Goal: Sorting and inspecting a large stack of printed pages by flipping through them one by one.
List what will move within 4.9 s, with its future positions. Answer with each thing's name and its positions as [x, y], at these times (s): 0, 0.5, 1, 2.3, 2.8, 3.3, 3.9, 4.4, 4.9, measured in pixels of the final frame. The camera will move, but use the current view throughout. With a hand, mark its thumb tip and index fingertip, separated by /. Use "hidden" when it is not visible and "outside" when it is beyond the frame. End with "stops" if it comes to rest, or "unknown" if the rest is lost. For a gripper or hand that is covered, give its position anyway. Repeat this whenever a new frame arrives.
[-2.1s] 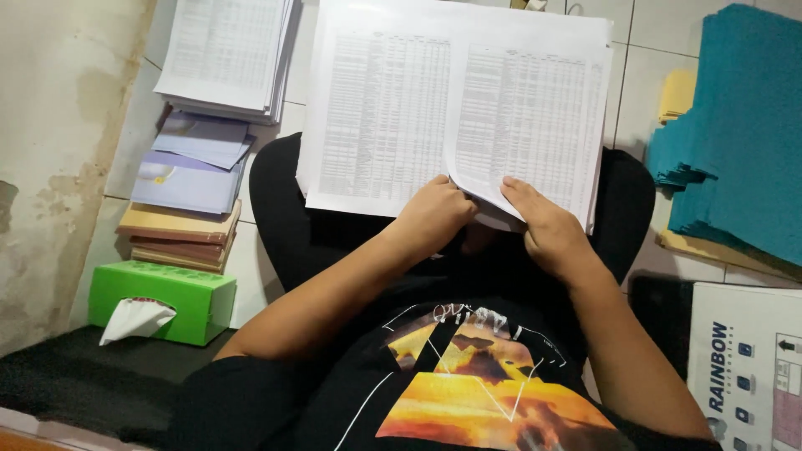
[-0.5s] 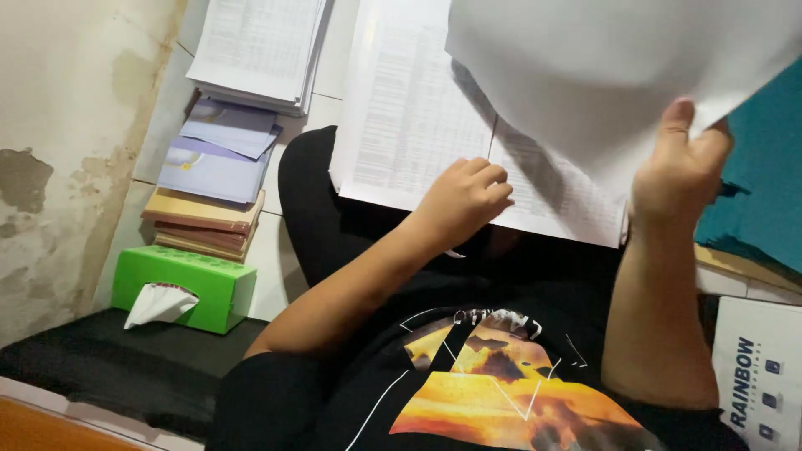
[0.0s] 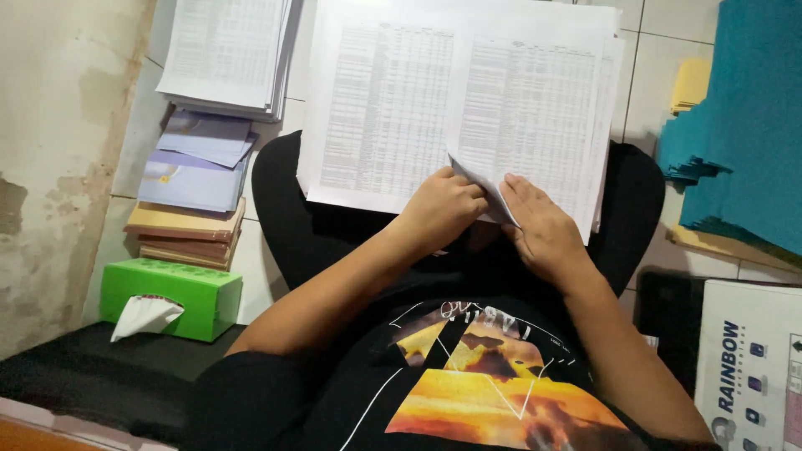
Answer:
sheaf of printed pages: [536, 135] [466, 61] [399, 102] [547, 128] [449, 58] [395, 101] [402, 105] [403, 102] [400, 109]
left hand: [477, 205]/[475, 209] [357, 210]/[360, 179] [361, 199]/[349, 195] [484, 196]/[481, 199] [351, 207]/[349, 183] [344, 190]/[349, 199] [361, 198]/[345, 185] [341, 182]/[337, 189] [351, 144]/[347, 154]
right hand: [502, 226]/[503, 184] [491, 131]/[482, 98] [398, 179]/[388, 160] [531, 211]/[510, 180] [463, 141]/[445, 102] [395, 177]/[377, 155] [405, 185]/[385, 162] [400, 189]/[384, 162] [398, 181]/[384, 157]

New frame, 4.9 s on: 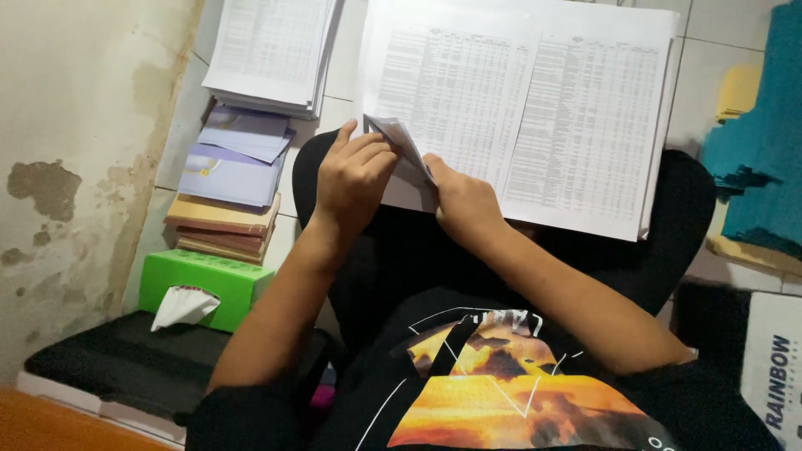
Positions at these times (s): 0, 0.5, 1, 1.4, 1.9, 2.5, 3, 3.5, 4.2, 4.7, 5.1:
sheaf of printed pages: [449, 115] [742, 96] [598, 126] [595, 130] [608, 127] [603, 127] [600, 135] [599, 128] [591, 42] [450, 105] [473, 90]
left hand: [401, 148]/[395, 157] [529, 225]/[525, 203] [513, 213]/[510, 214] [518, 202]/[518, 210] [530, 227]/[526, 202] [527, 222]/[521, 220] [525, 209]/[520, 219] [517, 197]/[514, 207] [404, 198]/[405, 172] [392, 177]/[392, 183] [460, 148]/[467, 120]
right hand: [440, 187]/[427, 162] [745, 150]/[759, 129] [584, 209]/[561, 180] [593, 220]/[555, 182] [599, 222]/[564, 182] [597, 222]/[571, 186] [594, 229]/[569, 184] [587, 218]/[564, 181] [591, 131]/[601, 100] [439, 180]/[427, 160] [515, 126]/[503, 139]

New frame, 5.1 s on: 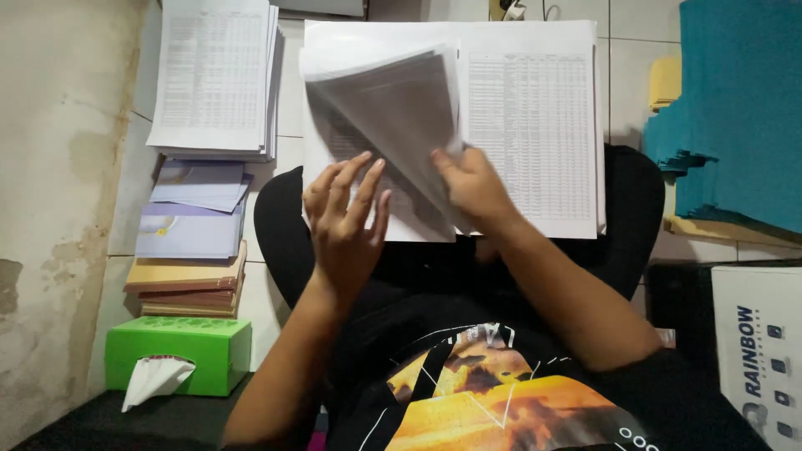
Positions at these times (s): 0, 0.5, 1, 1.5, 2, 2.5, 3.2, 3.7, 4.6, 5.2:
sheaf of printed pages: [391, 125] [554, 109] [504, 118] [382, 126] [386, 142] [567, 70] [513, 128] [508, 129] [380, 83] [380, 142]
left hand: [387, 188]/[386, 162] [486, 228]/[480, 231] [385, 205]/[380, 187] [341, 227]/[341, 215] [342, 225]/[344, 231] [471, 214]/[469, 198] [463, 229]/[463, 222] [470, 226]/[464, 214] [334, 241]/[328, 217] [326, 189]/[334, 178]
right hand: [439, 153]/[432, 166] [539, 197]/[524, 171] [541, 180]/[535, 171] [382, 193]/[373, 181] [356, 243]/[366, 196] [651, 113]/[661, 105] [530, 212]/[489, 183] [536, 216]/[496, 189] [398, 159]/[386, 144] [391, 185]/[394, 177]

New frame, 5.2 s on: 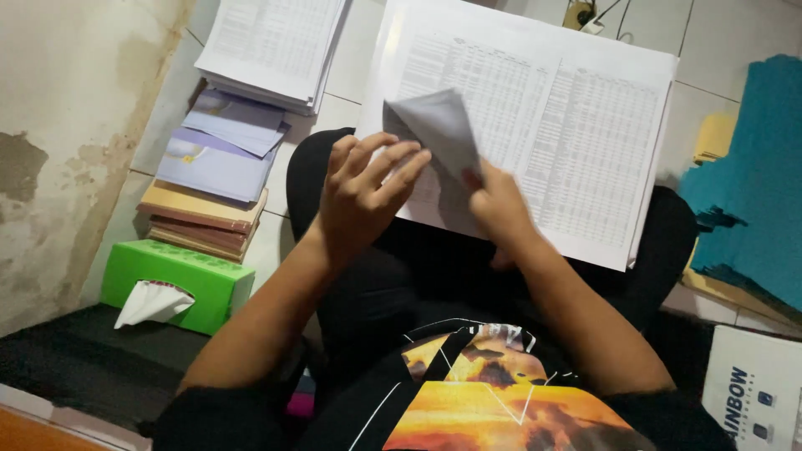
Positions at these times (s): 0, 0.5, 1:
sheaf of printed pages: [461, 128] [624, 109] [591, 147]
left hand: [416, 161]/[429, 152] [515, 231]/[516, 212] [512, 202]/[519, 191]
right hand: [463, 173]/[463, 167] [608, 193]/[597, 170] [593, 216]/[586, 208]

